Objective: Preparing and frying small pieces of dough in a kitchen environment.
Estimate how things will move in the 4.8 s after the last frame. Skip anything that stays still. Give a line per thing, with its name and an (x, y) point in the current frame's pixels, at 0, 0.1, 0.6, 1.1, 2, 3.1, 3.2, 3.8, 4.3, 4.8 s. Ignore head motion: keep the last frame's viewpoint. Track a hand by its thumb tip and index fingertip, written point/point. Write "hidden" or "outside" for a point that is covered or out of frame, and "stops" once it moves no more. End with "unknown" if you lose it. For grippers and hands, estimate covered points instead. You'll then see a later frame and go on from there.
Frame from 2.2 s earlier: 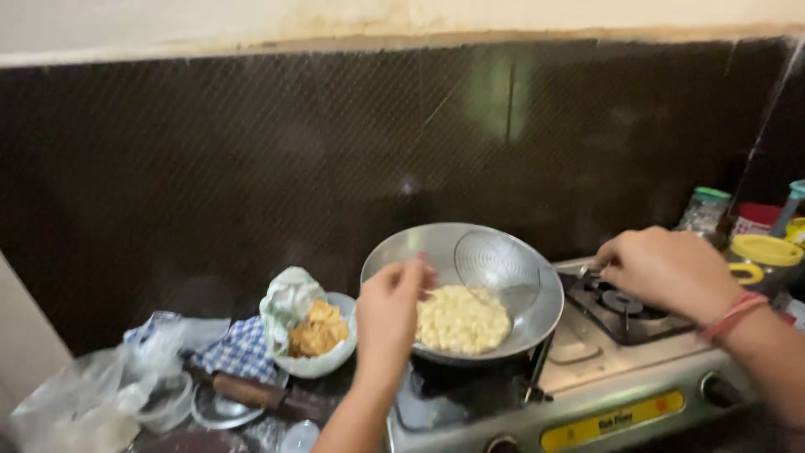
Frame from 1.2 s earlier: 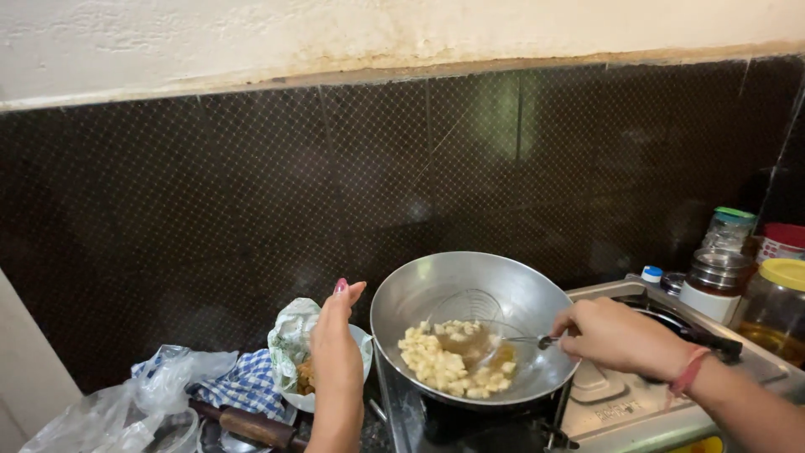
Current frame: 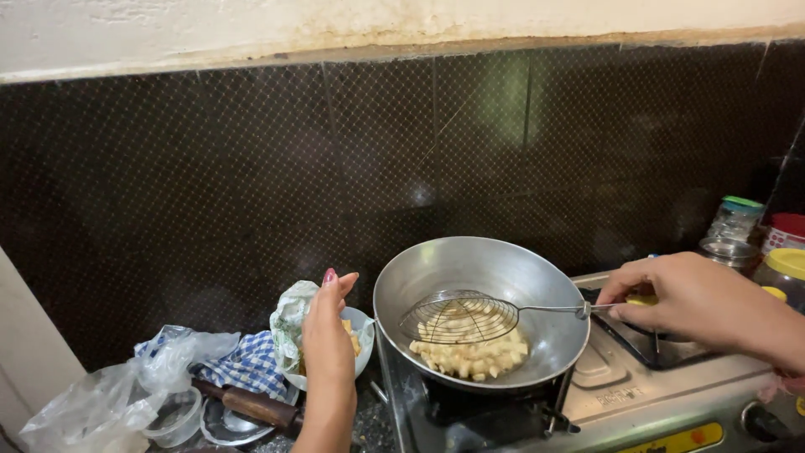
wire skimmer with yellow handle: (580, 310) (584, 309) (584, 323) (568, 294) (563, 331) (596, 327) (597, 329) (565, 301) (576, 279) (555, 307)
batch of small dough pieces: (469, 344) (469, 344) (473, 341) (474, 326) (462, 345) (467, 342) (470, 337) (470, 319) (468, 324) (466, 334)
right hand: (611, 316)/(609, 307) (619, 314)/(613, 310) (613, 329)/(608, 318) (587, 305)/(579, 295) (586, 337)/(579, 331) (630, 334)/(623, 331) (630, 336)/(623, 330) (584, 310)/(576, 295) (597, 290)/(595, 281) (575, 317)/(570, 304)

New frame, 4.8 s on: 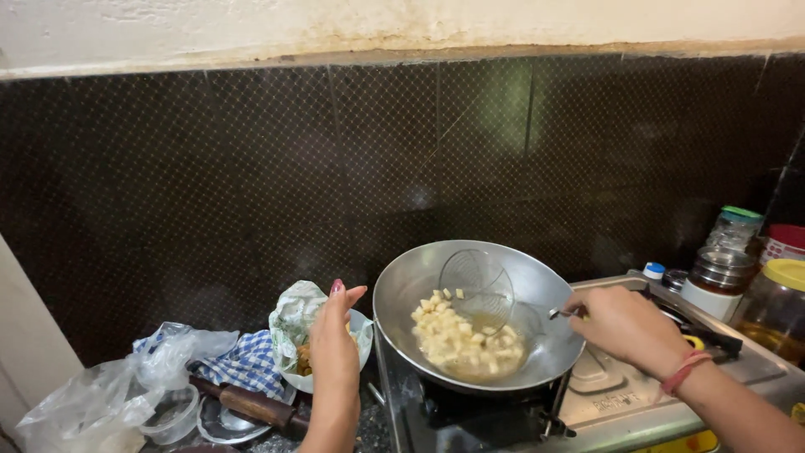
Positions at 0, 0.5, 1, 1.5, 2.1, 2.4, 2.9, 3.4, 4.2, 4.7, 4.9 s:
wire skimmer with yellow handle: (555, 313) (556, 321) (580, 322) (550, 287) (636, 277) (636, 286) (564, 285) (563, 292) (563, 284) (572, 282) (546, 269)
batch of small dough pieces: (465, 337) (453, 340) (468, 343) (470, 339) (492, 346) (464, 337) (468, 332) (466, 342) (465, 325) stops
left hand: (334, 287)/(361, 290) (338, 283)/(364, 290) (336, 289)/(362, 292) (332, 288)/(359, 292) (332, 292)/(360, 292) (334, 288)/(362, 291) (328, 292)/(356, 291) (329, 292)/(357, 295) (332, 291)/(361, 294) (323, 298)/(352, 302) (300, 305)/(333, 308)
right hand: (575, 323)/(569, 311) (572, 331)/(569, 324) (600, 330)/(599, 318) (567, 298)/(555, 291) (688, 288)/(658, 283) (663, 298)/(656, 290) (594, 293)/(567, 284) (579, 300)/(570, 296) (584, 295)/(566, 282) (592, 294)/(584, 283) (562, 288)/(555, 260)

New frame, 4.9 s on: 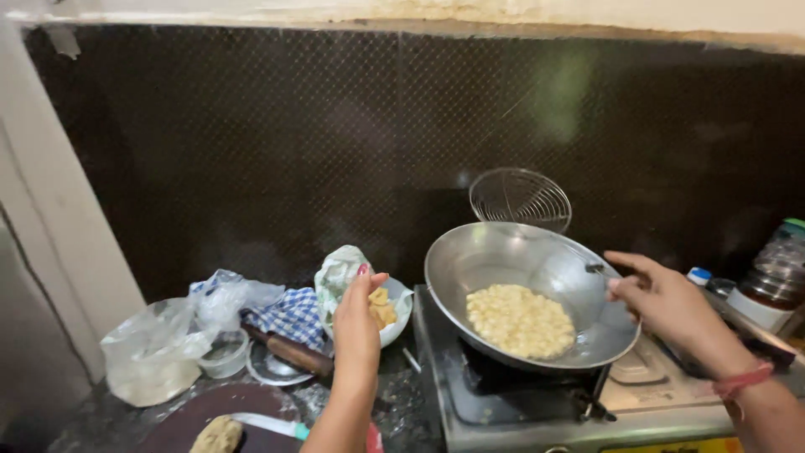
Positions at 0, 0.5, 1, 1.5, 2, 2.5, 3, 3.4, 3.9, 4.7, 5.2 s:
wire skimmer with yellow handle: (594, 267) (401, 325) (386, 337) (405, 325) stops
black stove knob: hidden outside outside outside (589, 440) (619, 430) (603, 440) (601, 435) stops
left hand: (359, 275)/(385, 282) (262, 299)/(290, 303) (267, 337)/(277, 343) (329, 335)/(336, 339) (484, 376)/(493, 360) (559, 390)/(563, 372) (550, 397)/(553, 379) (544, 395)/(547, 377) (543, 394)/(545, 373) (536, 391)/(538, 371) (531, 390)/(532, 372)
right hand: (615, 286)/(609, 258) (390, 342)/(401, 311) (356, 342)/(378, 312) (393, 357)/(407, 342) (591, 408)/(604, 400) (643, 432)/(657, 427) (623, 448)/(639, 433) (623, 445)/(634, 427) stops

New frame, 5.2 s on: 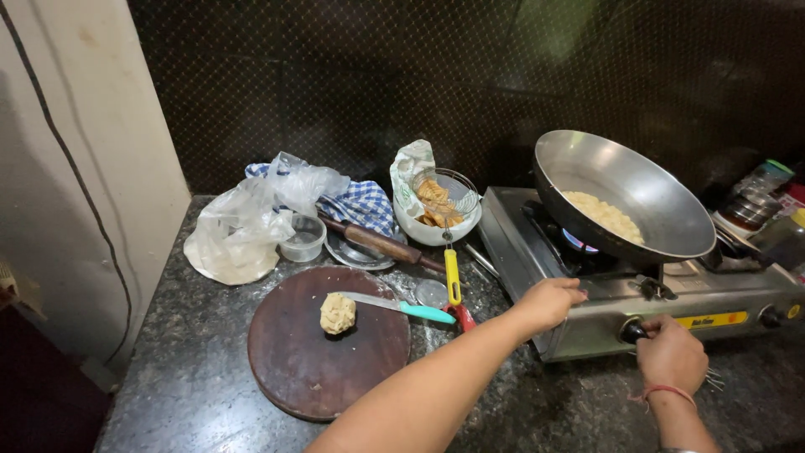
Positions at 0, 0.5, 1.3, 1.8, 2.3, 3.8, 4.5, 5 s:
ball of dough: (337, 313) (337, 313) (337, 313) (340, 316) (327, 326) (324, 323) (337, 328) (338, 333)
left hand: (584, 296)/(575, 283) (581, 294)/(575, 282) (426, 254)/(432, 248) (339, 323)/(327, 306) (316, 315)/(325, 306) (302, 305)/(311, 287) (302, 303)/(328, 288) (285, 309)/(310, 298)
right hand: (647, 339)/(648, 326) (649, 337)/(648, 327) (487, 302)/(488, 288) (358, 312)/(356, 292) (326, 322)/(323, 300) (329, 313)/(335, 305) (344, 322)/(341, 301) (365, 328)/(355, 300)

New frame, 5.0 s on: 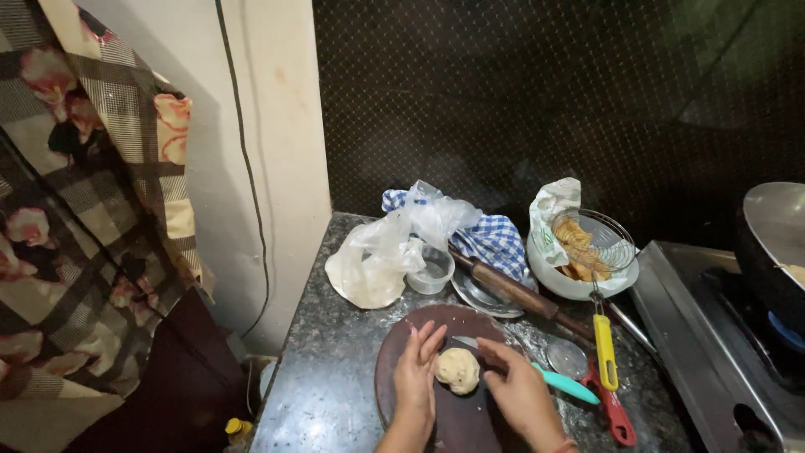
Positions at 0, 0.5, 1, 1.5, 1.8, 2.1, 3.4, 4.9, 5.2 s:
ball of dough: (458, 370) (459, 371) (460, 351) hidden hidden hidden (454, 386) stops
wooden rolling pin: (514, 291) (514, 291) (514, 291) (509, 292) (505, 292) (511, 279) (464, 358) (465, 366) (464, 367)
knife with turquoise handle: (538, 372) (538, 372) (538, 372) (538, 372) (538, 372) (538, 372) (538, 372) (528, 356) (497, 294)
crumpled clear plastic bag: (439, 216) (439, 216) (439, 216) (439, 216) (439, 216) (439, 216) (369, 269) (426, 230) (426, 230)
left hand: (409, 333)/(431, 325) (442, 332)/(452, 322) (458, 323)/(456, 352) (480, 368)/(467, 353) (472, 366)/(466, 334) (475, 360)/(466, 329) (363, 288)/(370, 280) (420, 323)/(402, 349) (421, 328)/(403, 355)
right hand: (491, 374)/(482, 340) (463, 376)/(469, 358) (478, 361)/(472, 352) (511, 317)/(528, 286) (513, 315)/(525, 292) (518, 310)/(534, 290) (485, 383)/(481, 343) (511, 340)/(507, 337) (503, 299)/(496, 291)

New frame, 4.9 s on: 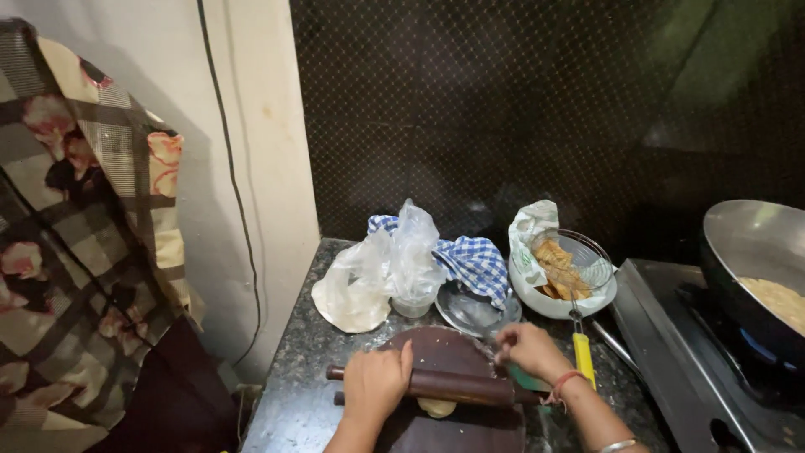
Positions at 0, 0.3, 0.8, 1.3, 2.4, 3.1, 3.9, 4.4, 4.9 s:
wooden rolling pin: (455, 386) (455, 388) (447, 392) (456, 430) (456, 430) (444, 413) (448, 445) (445, 433) (447, 437)
knife with turquoise handle: (518, 374) (486, 312) (507, 317) stops
round dark wooden board: (438, 415) (438, 415) (434, 418) (450, 438) (448, 447) stops
left hand: (409, 344)/(393, 371) (411, 349)/(394, 377) (412, 359)/(392, 385) (417, 394)/(398, 426) (402, 380)/(380, 377) (390, 375)/(376, 372) (384, 401)/(371, 392) (380, 395)/(368, 387) (381, 396)/(371, 395)
right hand: (502, 358)/(498, 355) (492, 316)/(486, 309) (413, 345)/(406, 329) (445, 377)/(437, 349) (516, 401)/(521, 392) (501, 376)/(511, 373) (520, 431)/(520, 417) (514, 411)/(518, 393) (514, 415)/(517, 403)

